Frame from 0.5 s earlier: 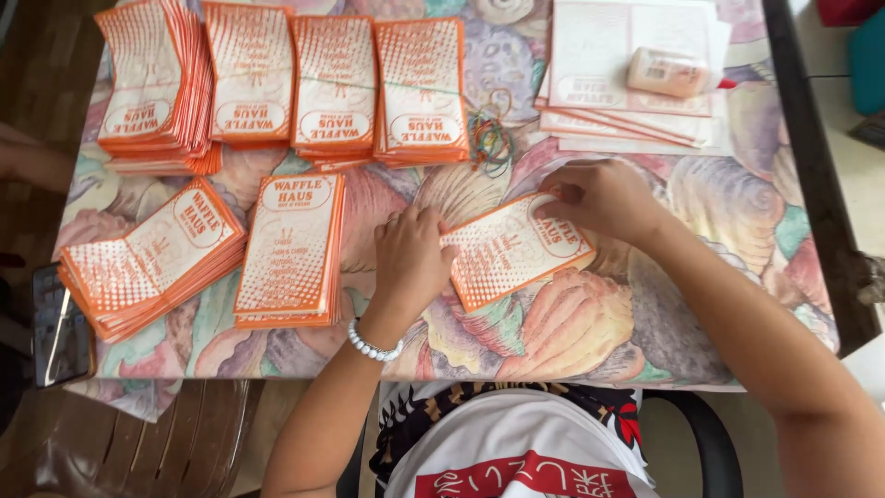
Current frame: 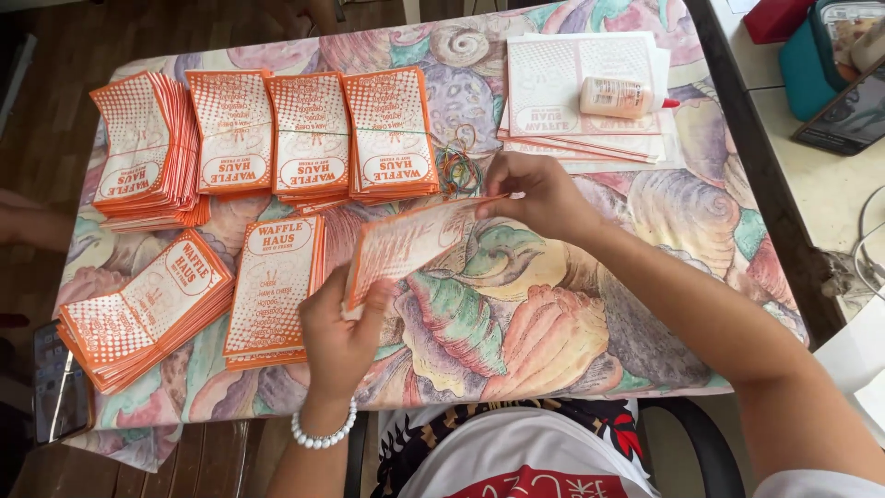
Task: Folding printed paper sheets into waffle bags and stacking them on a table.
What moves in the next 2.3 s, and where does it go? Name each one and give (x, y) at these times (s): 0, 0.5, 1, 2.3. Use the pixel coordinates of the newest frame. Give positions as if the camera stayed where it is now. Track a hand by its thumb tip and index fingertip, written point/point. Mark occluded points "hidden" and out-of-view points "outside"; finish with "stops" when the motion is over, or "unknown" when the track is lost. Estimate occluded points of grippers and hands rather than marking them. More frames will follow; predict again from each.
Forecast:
folded orange and white Waffle Haus paper bag: (415, 241) (282, 297) (209, 298) (261, 283)
left hand: (381, 283)/(359, 250) (237, 354)/(267, 328) (151, 335)/(172, 318) (306, 347)/(248, 328)
right hand: (476, 216)/(488, 197) (564, 145)/(559, 120) (547, 151)/(549, 132) (293, 238)/(293, 182)

